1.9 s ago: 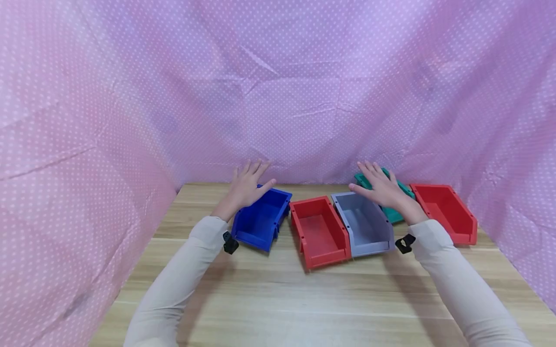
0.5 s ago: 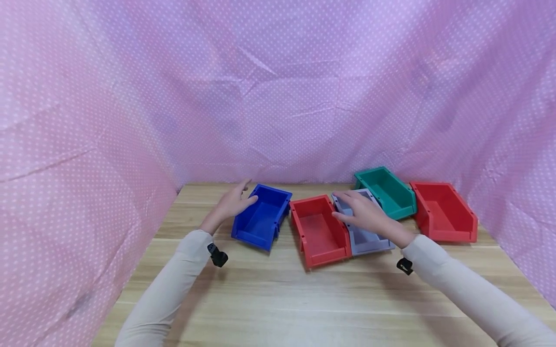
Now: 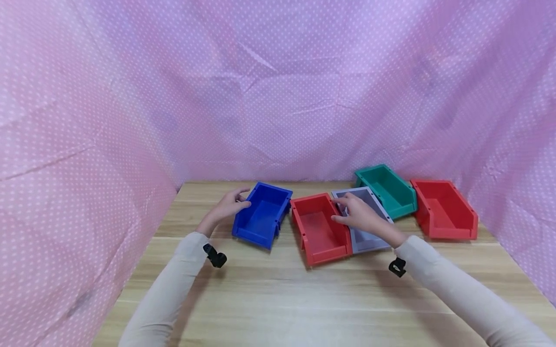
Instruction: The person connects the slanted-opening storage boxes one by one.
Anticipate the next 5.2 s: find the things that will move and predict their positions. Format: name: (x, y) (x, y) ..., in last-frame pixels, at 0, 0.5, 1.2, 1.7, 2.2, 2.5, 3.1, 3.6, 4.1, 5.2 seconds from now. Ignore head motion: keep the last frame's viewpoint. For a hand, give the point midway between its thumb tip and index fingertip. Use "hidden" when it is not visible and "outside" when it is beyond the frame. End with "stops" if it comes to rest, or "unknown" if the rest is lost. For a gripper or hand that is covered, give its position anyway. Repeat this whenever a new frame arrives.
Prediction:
red storage bin: (321, 228) (316, 230) (308, 223) (307, 205) (304, 205) stops
right hand: (332, 213) (326, 212) (319, 206) (323, 192) (320, 191) (319, 192) stops

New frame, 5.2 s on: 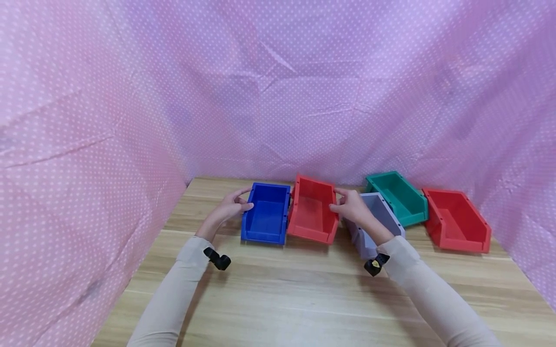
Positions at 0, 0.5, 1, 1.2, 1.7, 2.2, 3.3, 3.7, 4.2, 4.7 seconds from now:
right hand: (329, 198) (330, 196) (328, 194) (328, 193) (327, 194) (325, 189) (289, 195) (288, 195) (288, 198) (287, 201)

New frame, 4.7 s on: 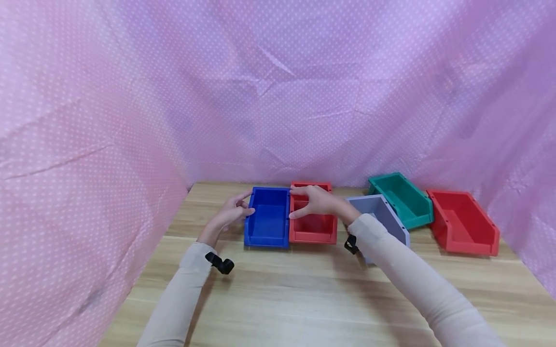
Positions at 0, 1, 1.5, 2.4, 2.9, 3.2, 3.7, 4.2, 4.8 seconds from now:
blue storage bin: (268, 217) (268, 215) (269, 217) (266, 217) (257, 217) (251, 216) stops
red storage bin: (313, 214) (311, 219) (313, 220) (309, 219) (300, 220) (294, 219) stops
gray storage bin: (379, 227) (379, 227) (379, 227) (379, 227) (379, 227) (379, 227) (375, 230) (370, 228) (359, 213)
left hand: (250, 201) (251, 200) (251, 201) (248, 201) (240, 200) (234, 200) stops
right hand: (287, 205) (287, 211) (287, 212) (351, 194) (400, 210) (399, 214) (393, 214) (384, 212) (375, 197)

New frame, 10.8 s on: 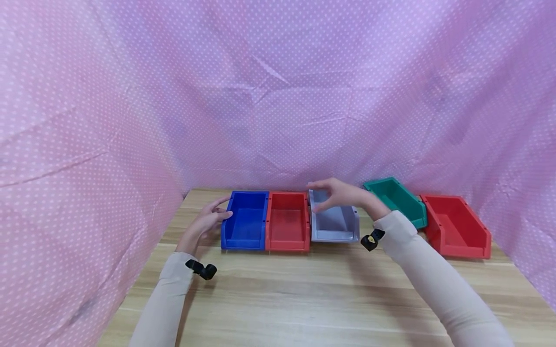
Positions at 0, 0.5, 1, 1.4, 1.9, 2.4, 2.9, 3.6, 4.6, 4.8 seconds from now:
blue storage bin: (246, 221) (246, 221) (246, 221) (246, 220) (246, 221) (245, 221) (245, 220) (246, 221) (229, 219) (228, 218)
red storage bin: (288, 222) (288, 222) (288, 222) (288, 222) (288, 222) (288, 222) (288, 222) (288, 222) (270, 221) (269, 221)
gray storage bin: (334, 213) (333, 213) (331, 219) (331, 220) (331, 220) (331, 222) (331, 222) (331, 224) (312, 223) (312, 222)
left hand: (226, 207) (227, 206) (227, 206) (227, 206) (227, 206) (227, 206) (227, 206) (227, 206) (210, 204) (210, 203)
right hand: (308, 201) (307, 205) (306, 212) (306, 215) (306, 216) (306, 217) (305, 217) (305, 217) (287, 218) (292, 215)

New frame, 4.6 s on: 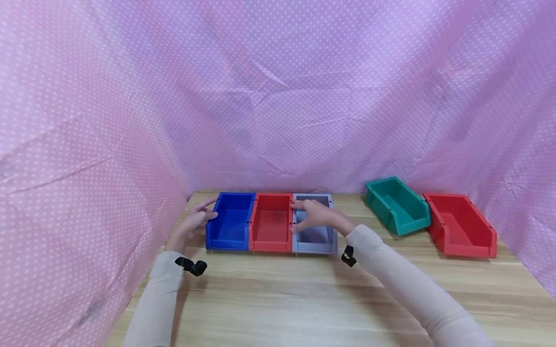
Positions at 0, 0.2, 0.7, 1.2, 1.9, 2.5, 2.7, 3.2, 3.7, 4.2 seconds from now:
green storage bin: (397, 205) (397, 205) (397, 205) (397, 205) (397, 205) (395, 208) (393, 209) (386, 211) (382, 215) (375, 212)
right hand: (289, 219) (293, 217) (355, 191) (402, 187) (407, 190) (409, 193) (409, 197) (405, 201) (401, 205) (393, 201)

